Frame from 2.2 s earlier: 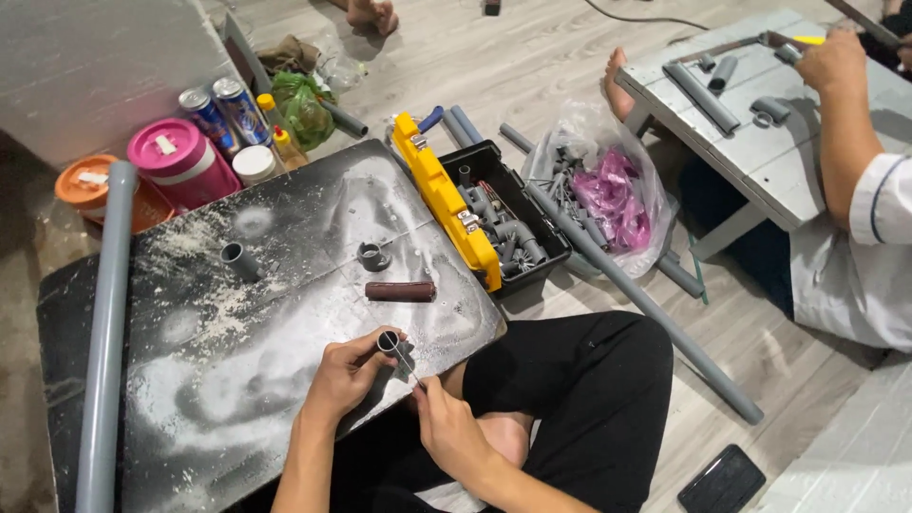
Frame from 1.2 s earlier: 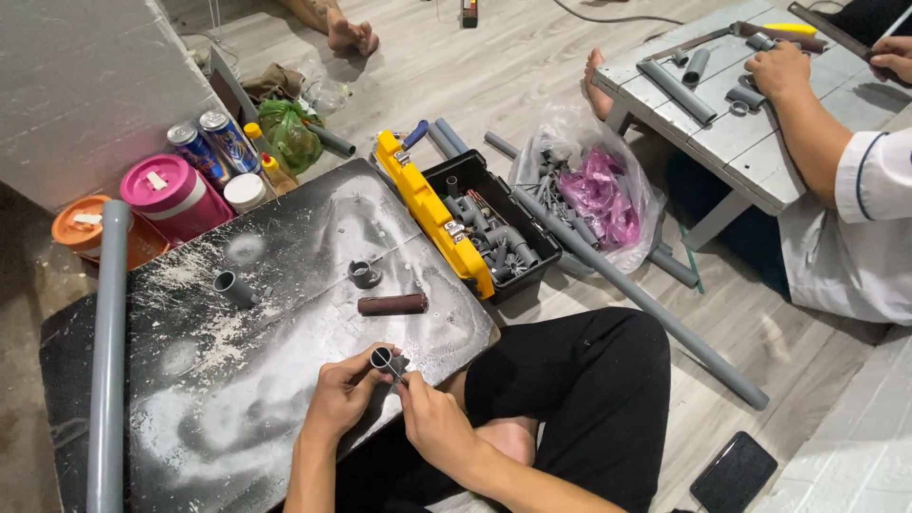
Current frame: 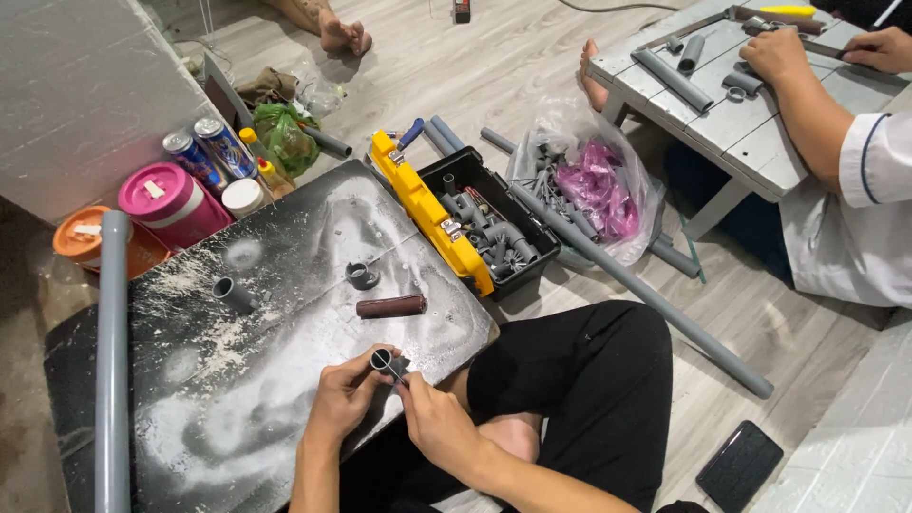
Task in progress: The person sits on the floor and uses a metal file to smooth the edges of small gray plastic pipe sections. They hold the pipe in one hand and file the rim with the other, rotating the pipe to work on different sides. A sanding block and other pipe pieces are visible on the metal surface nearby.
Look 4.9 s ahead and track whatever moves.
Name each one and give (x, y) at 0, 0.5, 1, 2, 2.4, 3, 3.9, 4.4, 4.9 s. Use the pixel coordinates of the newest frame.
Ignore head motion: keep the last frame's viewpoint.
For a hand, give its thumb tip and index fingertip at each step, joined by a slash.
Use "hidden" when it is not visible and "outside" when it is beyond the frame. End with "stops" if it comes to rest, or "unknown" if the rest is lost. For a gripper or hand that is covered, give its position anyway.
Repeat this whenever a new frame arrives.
long thin metal file blade: (390, 370) (389, 371) (391, 373) (388, 374) (388, 375) (372, 358) (362, 334) (354, 323) (347, 326)
left hand: (388, 373)/(393, 349) (384, 372)/(390, 346) (381, 374)/(389, 351) (387, 376)/(393, 354) (389, 381)/(394, 356) (381, 373)/(376, 349) (374, 380)/(382, 349) (373, 389)/(388, 353) (390, 384)/(383, 353)
right hand: (402, 395)/(406, 389) (408, 404)/(409, 396) (408, 406)/(412, 398) (398, 397)/(402, 387) (398, 398)/(402, 391) (401, 413)/(401, 408) (409, 411)/(407, 403) (402, 403)/(402, 398) (398, 400)/(399, 399)

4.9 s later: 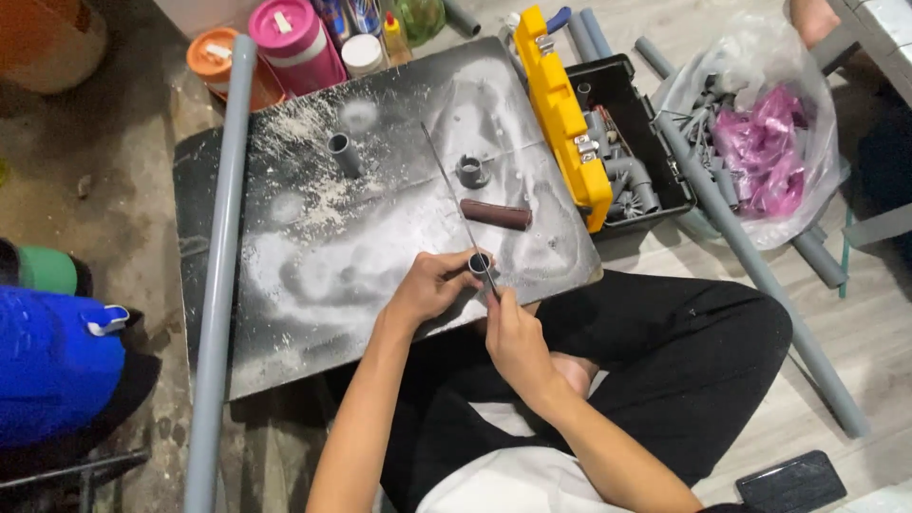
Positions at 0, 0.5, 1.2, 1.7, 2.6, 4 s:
long thin metal file blade: (460, 211) (467, 226) (458, 209) (458, 214) (472, 237) (506, 288)
right hand: (489, 300)/(490, 299) (489, 308)/(489, 312) (484, 297)/(484, 300) (486, 303)/(486, 306) (488, 323)/(486, 324) (523, 362)/(515, 368)

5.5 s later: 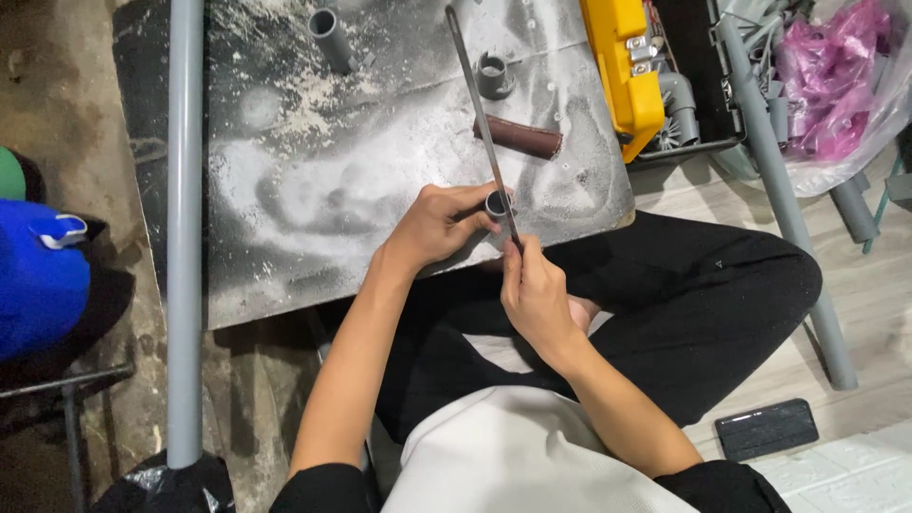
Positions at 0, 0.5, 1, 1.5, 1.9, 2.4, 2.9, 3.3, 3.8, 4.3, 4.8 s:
short gray plastic pipe section: (496, 205) (495, 197) (495, 248) (498, 239) (492, 233) (449, 161) (457, 169) (455, 181) (455, 182) (461, 175) (470, 178)
long thin metal file blade: (483, 128) (529, 216) (553, 177) (538, 122) (531, 121) (542, 123) (495, 154) (466, 148) (462, 144) stops
left hand: (501, 225)/(507, 183) (501, 220)/(507, 180) (504, 204)/(508, 180) (500, 174)/(515, 158) (512, 246)/(502, 204) (477, 162)/(461, 142) (484, 178)/(476, 145) (490, 197)/(477, 157) (482, 197)/(476, 161) (479, 197)/(484, 168) (480, 198)/(487, 173)
right hand: (508, 242)/(503, 255) (536, 295)/(525, 304) (546, 280)/(527, 292) (519, 237)/(526, 249) (519, 234)/(528, 211) (549, 246)/(520, 242) (522, 265)/(497, 258) (502, 253)/(484, 251) (500, 252)/(487, 248) (499, 251)/(492, 253) (499, 250)/(497, 252)

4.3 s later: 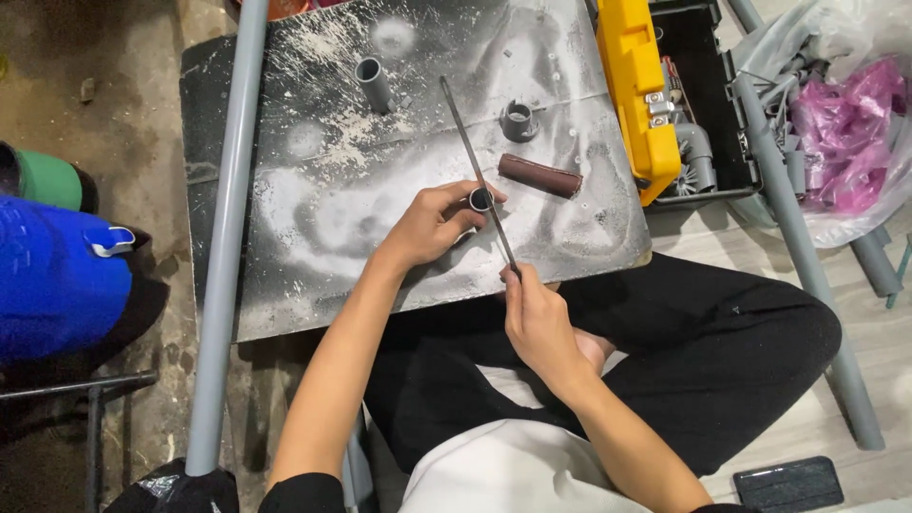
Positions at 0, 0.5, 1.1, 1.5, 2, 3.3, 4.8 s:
short gray plastic pipe section: (476, 202) (484, 205) (491, 215) (494, 223) (491, 226) stops
long thin metal file blade: (479, 175) (480, 170) (490, 181) (505, 160) (491, 181) (479, 167) (489, 199)
left hand: (492, 223)/(497, 197) (493, 224)/(500, 201) (503, 237)/(508, 216) (503, 242)/(514, 214) (503, 244)/(507, 225) (504, 244)/(503, 239) (497, 244)/(502, 235)
right hand: (508, 274)/(501, 276) (508, 274)/(506, 276) (525, 283)/(513, 273) (533, 278)/(520, 270) (521, 283)/(514, 286) (512, 272)/(507, 274) (517, 296)/(511, 292)

